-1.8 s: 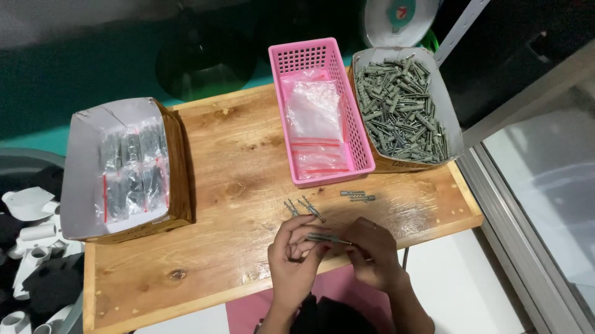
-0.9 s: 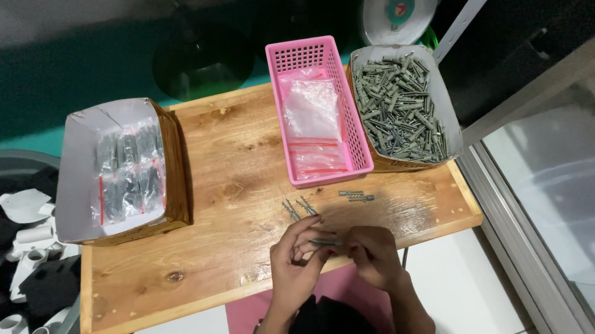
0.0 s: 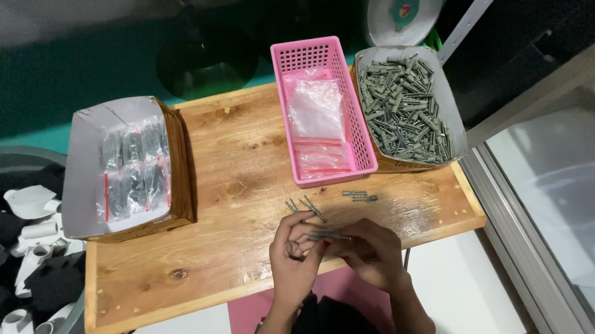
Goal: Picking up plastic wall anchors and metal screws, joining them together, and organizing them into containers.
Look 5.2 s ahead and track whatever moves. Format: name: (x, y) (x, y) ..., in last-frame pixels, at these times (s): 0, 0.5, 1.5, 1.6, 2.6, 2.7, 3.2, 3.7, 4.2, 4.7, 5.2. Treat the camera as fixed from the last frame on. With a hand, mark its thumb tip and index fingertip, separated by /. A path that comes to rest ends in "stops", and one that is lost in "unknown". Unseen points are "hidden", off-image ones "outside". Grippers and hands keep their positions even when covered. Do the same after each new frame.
gray wall anchor with screw: (324, 235) (322, 204) hidden hidden (319, 204) stops
gray plastic wall anchor: (365, 199) (365, 199) (375, 193) (378, 194) (381, 204) (382, 205) (374, 204) (375, 211) (315, 220) stops
left hand: (326, 239)/(315, 215) (270, 235)/(260, 202) (361, 211)/(377, 193) (368, 209)/(377, 195) (384, 214)/(389, 209) (384, 215)/(390, 211) (378, 212)/(381, 205) (381, 219)/(377, 211) (320, 229)/(314, 218) (315, 232)/(318, 209) (313, 231)/(320, 208)
right hand: (336, 247)/(342, 234) (330, 219)/(333, 211) (443, 133)/(431, 131) (423, 139)/(408, 137) (414, 126)/(405, 111) (416, 126)/(405, 110) (402, 124)/(403, 112) (420, 102)/(416, 104) (346, 223)/(335, 213) (322, 236)/(316, 220) (318, 246)/(319, 221)

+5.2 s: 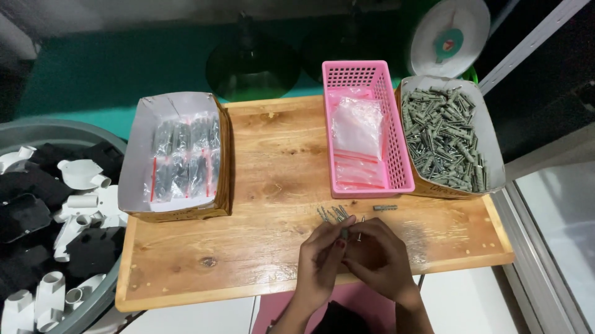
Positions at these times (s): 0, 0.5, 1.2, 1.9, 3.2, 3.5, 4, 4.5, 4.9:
gray plastic wall anchor: (344, 233) (351, 238) (356, 234) (338, 238) (340, 243) (339, 241) (339, 242) (339, 243) (344, 246)
metal screw: (360, 236) (367, 235) (373, 234) (361, 239) (358, 247) (361, 246) (361, 247) (360, 249) (361, 252)
left hand: (343, 240)/(353, 218) (347, 242)/(365, 231) (347, 247)/(355, 238) (345, 244)/(350, 237) (350, 245)/(356, 244) (345, 244)/(353, 242) (348, 245)/(355, 242) (346, 245)/(355, 246) (349, 251)/(356, 251)
right hand: (345, 256)/(349, 231) (352, 260)/(355, 227) (353, 255)/(367, 228) (379, 242)/(369, 239) (367, 248)/(354, 240) (361, 250)/(359, 242) (359, 255)/(357, 242) (357, 255)/(352, 251) (366, 251)/(367, 267)

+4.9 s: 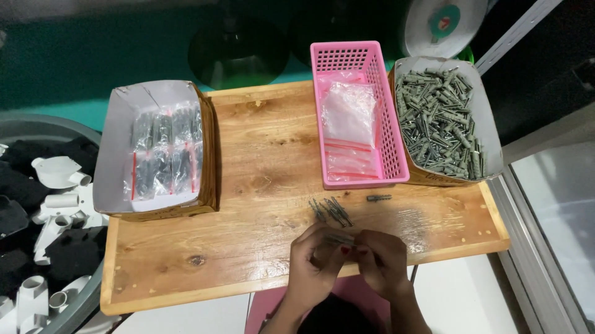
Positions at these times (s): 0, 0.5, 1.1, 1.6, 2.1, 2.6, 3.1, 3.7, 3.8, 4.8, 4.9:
gray plastic wall anchor: (338, 239) (352, 203) stops
gray plastic wall anchor: (378, 198) (378, 198) (378, 198) (387, 203) (395, 208) (402, 213) (393, 228) (351, 232) (345, 226) stops
metal screw: (355, 246) (361, 212) hidden hidden hidden hidden hidden (358, 218) stops
left hand: (343, 244)/(350, 245) (307, 232)/(301, 197) (359, 229)/(367, 222) (386, 216)/(397, 185) (401, 224)/(400, 203) (385, 222)/(400, 209) (394, 230)/(394, 222) (353, 235)/(345, 228) (346, 231)/(341, 223) (355, 237)/(353, 221) (356, 237)/(354, 222)
right hand: (361, 244)/(362, 260) (363, 215)/(364, 217) (416, 210)/(406, 213) (497, 151)/(487, 149) (468, 131)/(454, 138) (449, 130)/(456, 130) (505, 135)/(504, 138) (389, 233)/(382, 230) (390, 230)/(385, 227) (380, 232)/(374, 234) (383, 233)/(374, 239)

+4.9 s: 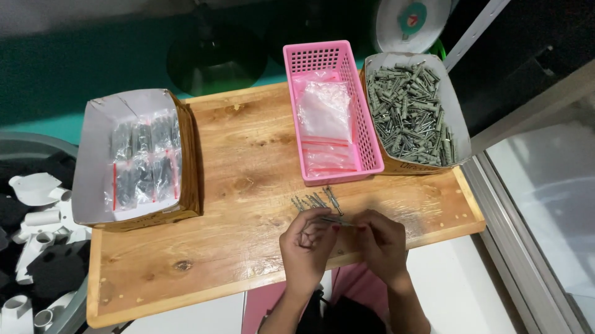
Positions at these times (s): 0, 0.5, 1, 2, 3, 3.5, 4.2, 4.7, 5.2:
gray plastic wall anchor: (329, 220) (327, 220) (332, 233) (337, 233) (327, 226) (337, 232) (341, 197) stops
metal screw: (350, 225) (350, 224) (352, 236) (353, 233) (349, 230) (355, 235) (352, 208) stops
left hand: (337, 229)/(333, 214) (343, 230)/(338, 215) (347, 237)/(347, 232) (347, 237)/(348, 232) (341, 226)/(343, 230) (347, 237)/(350, 228) (268, 233)/(268, 198) (320, 190)/(317, 170) (313, 151)/(318, 135)
right hand: (362, 223)/(354, 229) (355, 225)/(351, 224) (363, 230)/(367, 246) (356, 223)/(365, 244) (350, 238)/(347, 230) (361, 230)/(357, 244) (351, 209)/(351, 213) (365, 174)/(362, 168) (332, 154)/(332, 138)

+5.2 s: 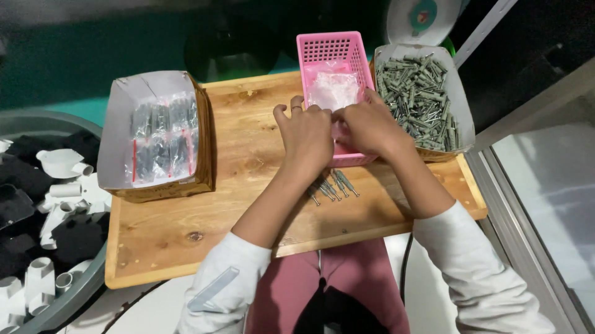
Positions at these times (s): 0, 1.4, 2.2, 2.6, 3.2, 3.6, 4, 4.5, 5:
gray plastic wall anchor: (346, 182) (346, 182) (346, 182) (346, 182) (346, 182) (346, 183) (360, 181) (321, 222) (310, 235)
metal screw: (354, 192) hidden hidden hidden hidden (355, 192) (369, 188) (336, 210) hidden
small clear zip bag: (335, 116) (314, 194) (313, 187) (298, 242) (297, 230) (293, 240) (289, 239) (291, 250) (297, 253)
left hand: (321, 136)/(326, 122) (323, 189)/(320, 180) (271, 204)/(275, 200) (286, 226)/(316, 182) (285, 209)/(317, 187) (275, 213)/(326, 196) (272, 212)/(325, 201) (308, 224)/(339, 203) (302, 238)/(324, 232)
right hand: (339, 139)/(339, 125) (332, 184)/(336, 186) (352, 174)/(368, 185) (334, 232)/(329, 237) (344, 181)/(345, 186) (358, 194)/(358, 194) (372, 190)/(367, 189) (344, 210)/(335, 207) (321, 223)/(303, 224)

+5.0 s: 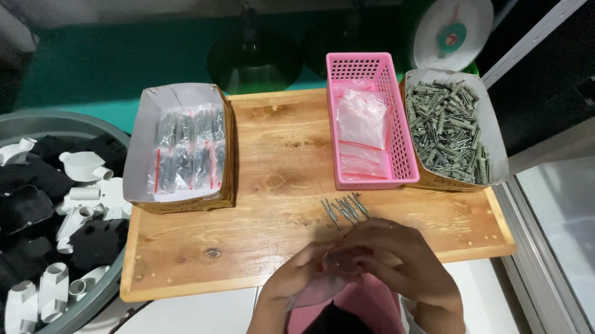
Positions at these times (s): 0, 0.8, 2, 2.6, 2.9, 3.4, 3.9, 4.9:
gray plastic wall anchor: (360, 206) (362, 205) (331, 257) (325, 264) (312, 262) (307, 273) (319, 251) (309, 236)
gray plastic wall anchor: (340, 263) (322, 274) (327, 267) (324, 270) (312, 268) (307, 277) (316, 255) (307, 241)
metal screw: (369, 217) (370, 217) (341, 243) hidden hidden hidden hidden hidden
small clear zip bag: (325, 280) (301, 273) (330, 268) (325, 269) (311, 263) (306, 280) (322, 252) (308, 234)
left hand: (331, 266)/(353, 259) (265, 306)/(308, 234) (316, 293)/(345, 237) (313, 293)/(346, 236) (277, 288)/(321, 229) (291, 320)/(326, 251) (348, 285)/(348, 221) (335, 243)/(333, 211)
right hand: (358, 255)/(337, 253) (373, 219)/(372, 213) (348, 236)/(344, 232) (331, 243)/(318, 236) (354, 227)/(354, 220) (364, 223)/(367, 215) (364, 222)/(369, 217) (375, 212)/(375, 210)

